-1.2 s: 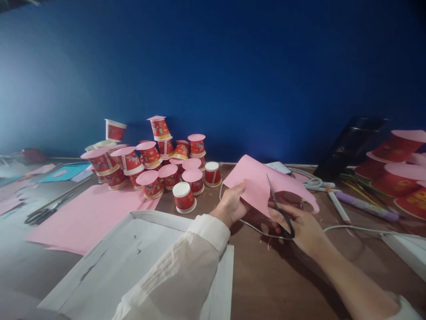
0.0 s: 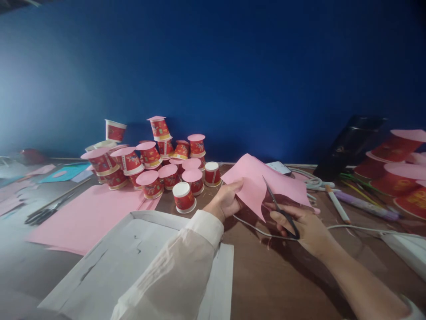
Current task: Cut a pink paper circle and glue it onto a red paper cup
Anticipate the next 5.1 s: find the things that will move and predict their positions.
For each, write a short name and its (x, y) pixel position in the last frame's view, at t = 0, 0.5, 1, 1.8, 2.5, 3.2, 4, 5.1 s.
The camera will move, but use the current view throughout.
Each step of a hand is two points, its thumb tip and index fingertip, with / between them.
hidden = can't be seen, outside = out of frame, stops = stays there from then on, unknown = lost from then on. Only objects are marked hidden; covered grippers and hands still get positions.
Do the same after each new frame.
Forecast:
left hand: (244, 180)/(248, 178) (242, 179)/(247, 179) (245, 183)/(249, 184) (246, 185)/(249, 186) (244, 185)/(248, 187) (243, 185)/(248, 187) (248, 178)/(251, 181) (249, 183)/(245, 180)
right hand: (269, 211)/(265, 205) (269, 212)/(264, 207) (269, 212)/(265, 211) (268, 213)/(266, 219) (270, 216)/(265, 216) unknown

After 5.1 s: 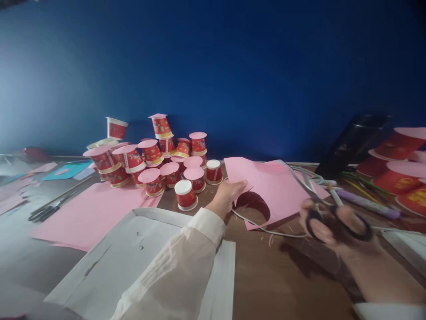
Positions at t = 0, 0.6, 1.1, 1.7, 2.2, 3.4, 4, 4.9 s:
black-handled scissors: hidden (277, 211) (285, 206) stops
pink paper sheet with round cutout: (272, 188) (275, 187) (281, 186) (286, 182) stops
left hand: (251, 181)/(247, 178) (257, 183)/(253, 180) (268, 190)/(264, 186) (268, 190)/(266, 184) (270, 193)/(267, 187) (268, 191)/(265, 186) (266, 191)/(263, 184) (263, 190)/(261, 183)

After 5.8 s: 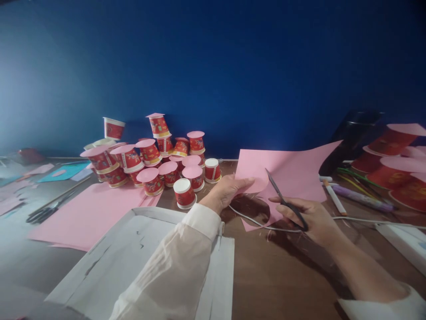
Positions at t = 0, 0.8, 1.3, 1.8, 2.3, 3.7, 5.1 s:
pink paper sheet with round cutout: (284, 180) (285, 183) (285, 183) (285, 183) (285, 183) (285, 188) (292, 194)
left hand: (257, 179)/(254, 179) (264, 186)/(260, 184) (264, 185)/(259, 184) (263, 186)/(259, 184) (261, 186)/(257, 186) (254, 180)/(245, 183) (261, 179)/(258, 189)

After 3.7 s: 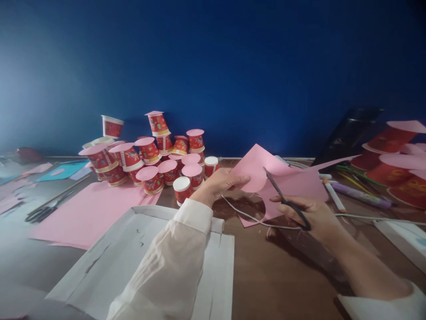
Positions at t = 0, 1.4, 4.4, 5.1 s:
pink paper sheet with round cutout: (285, 185) (292, 191) (296, 192) (296, 192)
left hand: (254, 178)/(245, 181) (261, 176)/(258, 187) (266, 176)/(259, 186) (264, 173)/(260, 182)
right hand: (275, 206)/(272, 202) (270, 204)/(267, 197) (281, 200)/(275, 196) (281, 201)/(274, 196)

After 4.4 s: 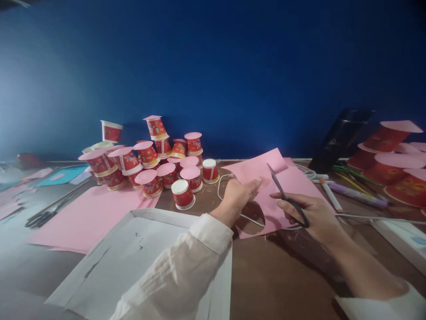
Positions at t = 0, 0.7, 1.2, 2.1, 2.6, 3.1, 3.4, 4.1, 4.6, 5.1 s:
left hand: (261, 178)/(255, 188) (260, 175)/(256, 184) (265, 182)/(254, 190) (265, 180)/(256, 188) (265, 179)/(257, 187) (263, 180)/(257, 186) (264, 183)/(257, 187) (263, 180)/(258, 185) (261, 179)/(256, 183) (262, 186)/(255, 190)

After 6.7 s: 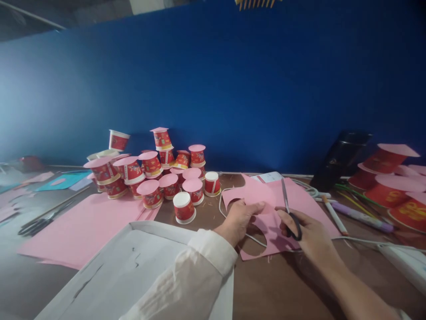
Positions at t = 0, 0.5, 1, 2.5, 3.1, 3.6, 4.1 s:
black-handled scissors: (288, 212) (277, 218) (273, 218) (278, 220) stops
small pink paper cutout: (262, 196) (254, 198) (250, 197) (252, 197) (251, 198) (250, 198) (252, 193)
left hand: (267, 202)/(260, 203) (259, 200)/(253, 199) (259, 197)/(256, 195) (259, 199)/(258, 194) (253, 196)/(248, 197) (254, 199)/(249, 198) (254, 196)/(250, 194)
right hand: (277, 212)/(277, 221) (268, 215)/(262, 215) (267, 220)/(260, 222) (269, 221)/(266, 218) (268, 217)/(263, 222) (268, 217)/(263, 217) (269, 216)/(265, 217)

